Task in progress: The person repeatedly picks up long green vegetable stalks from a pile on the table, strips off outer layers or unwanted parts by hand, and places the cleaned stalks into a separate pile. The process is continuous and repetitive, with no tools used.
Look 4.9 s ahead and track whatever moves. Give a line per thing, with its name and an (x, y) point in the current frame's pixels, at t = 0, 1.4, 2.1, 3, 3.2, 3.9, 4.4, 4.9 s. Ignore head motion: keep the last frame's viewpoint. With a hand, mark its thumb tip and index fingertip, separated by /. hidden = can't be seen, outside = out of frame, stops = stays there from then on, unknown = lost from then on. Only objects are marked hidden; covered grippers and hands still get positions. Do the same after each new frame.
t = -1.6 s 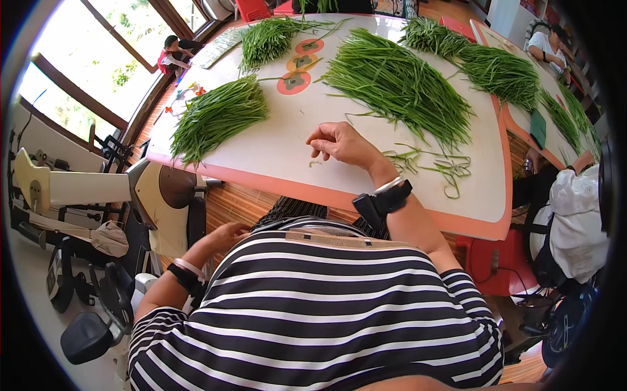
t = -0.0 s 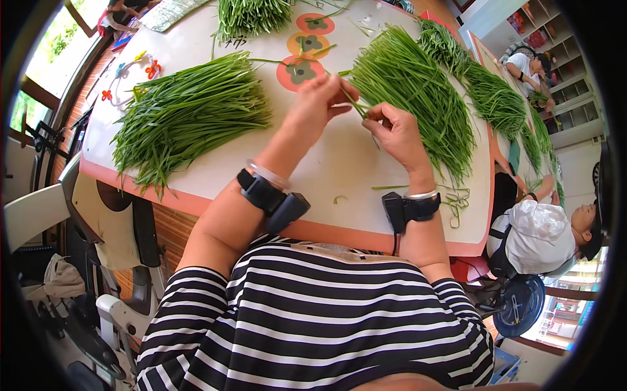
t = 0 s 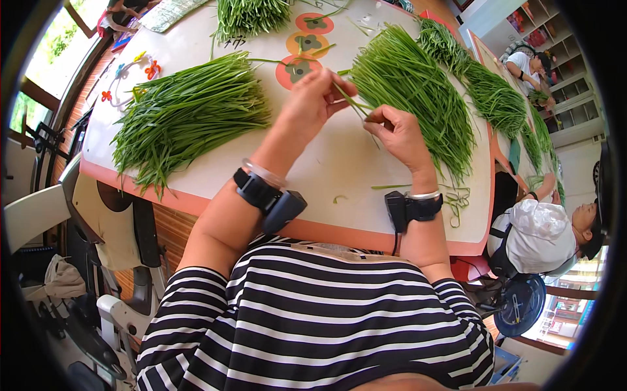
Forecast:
bunch of long green chive stalks: (359, 110) (331, 149) stops
left hand: (327, 69)/(339, 80) (333, 80)/(339, 90) (349, 97)/(353, 92) (342, 83)/(352, 94) (346, 91)/(353, 99) (341, 78)/(345, 92) (352, 99)/(355, 100) (343, 85)/(349, 92)
right hand: (368, 119)/(370, 118) (393, 104)/(400, 94) (366, 123)/(369, 118) (385, 103)/(387, 95) (387, 103)/(390, 99) (388, 100)/(387, 98) (389, 103)/(388, 98) (373, 116)/(370, 109)

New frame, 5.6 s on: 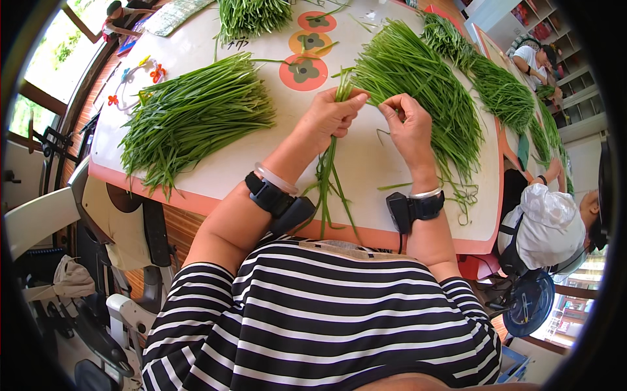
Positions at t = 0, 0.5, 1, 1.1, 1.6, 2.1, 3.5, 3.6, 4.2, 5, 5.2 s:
left hand: (363, 93)/(365, 100) (361, 91)/(360, 103) (345, 82)/(350, 96) (348, 86)/(354, 97) (357, 96)/(360, 98) (361, 103)/(355, 106) (363, 93)/(372, 96) (352, 86)/(361, 93) (359, 97)/(360, 98) (340, 78)/(344, 86) (345, 86)/(349, 92)
right hand: (381, 106)/(386, 107) (372, 106)/(375, 107) (390, 93)/(392, 90) (391, 92)/(392, 91) (379, 107)/(378, 100) (356, 116)/(355, 112) (368, 101)/(368, 102) (378, 100)/(378, 98) (382, 101)/(383, 97) (385, 102)/(389, 100) (381, 105)/(386, 103)

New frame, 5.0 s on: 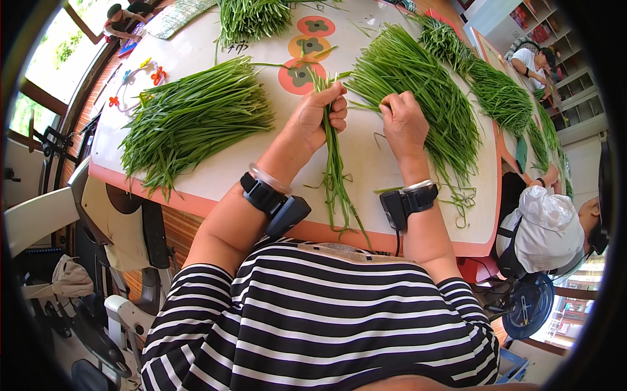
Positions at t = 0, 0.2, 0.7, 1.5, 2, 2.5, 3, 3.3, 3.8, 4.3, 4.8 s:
left hand: (339, 82)/(342, 90) (344, 91)/(348, 96) (333, 76)/(341, 89) (335, 79)/(346, 83) (338, 79)/(355, 80) (320, 64)/(329, 79) (344, 88)/(350, 89) (343, 88)/(349, 92) (347, 90)/(352, 99) (342, 82)/(350, 88) (329, 71)/(331, 87)
right hand: (383, 106)/(387, 104) (378, 109)/(384, 107) (396, 101)/(398, 96) (377, 117)/(378, 107) (383, 109)/(384, 102) (391, 108)/(397, 103) (385, 109)/(390, 110) (378, 113)/(385, 110) (389, 108)/(392, 102) (371, 118)/(372, 111) (391, 111)/(394, 108)

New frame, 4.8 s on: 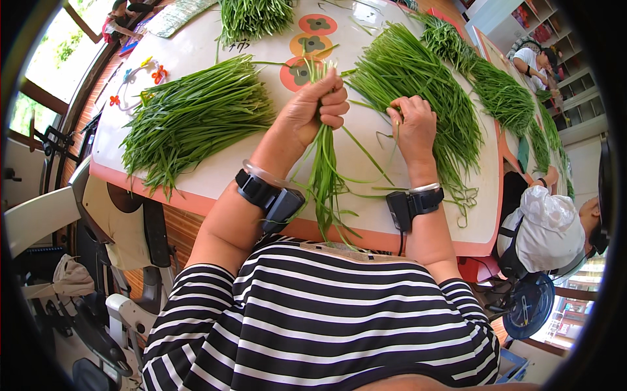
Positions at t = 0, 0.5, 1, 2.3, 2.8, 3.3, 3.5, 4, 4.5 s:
bunch of long green chive stalks: (325, 149) (332, 151) (317, 149) (332, 155) (334, 156) (333, 156) (333, 157) (337, 158) (337, 154)
left hand: (331, 69)/(333, 85) (341, 78)/(346, 87) (325, 69)/(331, 81) (346, 87)/(347, 96) (353, 95)/(356, 97) (345, 90)/(345, 95) (353, 96)/(353, 97) (361, 106)/(355, 105) (347, 96)/(342, 84)
right hand: (393, 110)/(396, 107) (384, 111)/(387, 112) (361, 137)/(367, 133) (394, 107)/(397, 106) (367, 122)/(371, 117) (373, 113)/(379, 108) (376, 111)/(379, 109) (358, 120)/(362, 117) (382, 111)/(385, 106)

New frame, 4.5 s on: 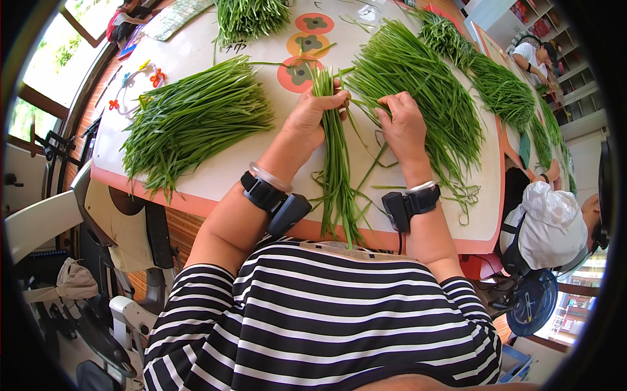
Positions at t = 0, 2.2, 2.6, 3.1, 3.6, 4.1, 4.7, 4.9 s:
bunch of long green chive stalks: (336, 152) (338, 149) (336, 149) (332, 150) (329, 161) (323, 173) (324, 173) (329, 172)
left hand: (344, 94)/(339, 83) (345, 84)/(350, 87) (340, 81)/(344, 91) (332, 76)/(334, 89) (334, 93)/(336, 98) (324, 105)/(326, 107) (327, 106)/(328, 102) (331, 102)/(333, 98)
right hand: (381, 109)/(383, 104) (383, 111)/(388, 112) (387, 116)/(393, 107) (373, 114)/(377, 107) (378, 101)/(383, 103) (374, 103)/(377, 96) (365, 110)/(365, 97) (352, 118)/(350, 103)

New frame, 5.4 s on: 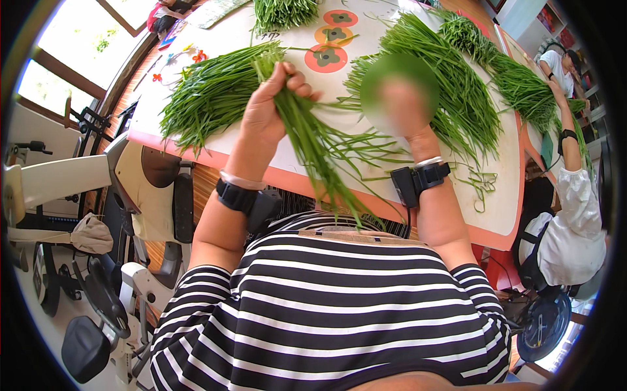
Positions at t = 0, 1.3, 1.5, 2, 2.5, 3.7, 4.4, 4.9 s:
bunch of long green chive stalks: (306, 135) (329, 151) (342, 147) (329, 148) (338, 145) (339, 151) (340, 151) (344, 147)
left hand: (275, 65)/(289, 71) (337, 90)/(340, 95) (349, 86)/(354, 89) (331, 87)/(335, 92) (335, 79)/(342, 84) (340, 87)/(345, 92) (343, 87)/(346, 91) (337, 78)/(344, 83)

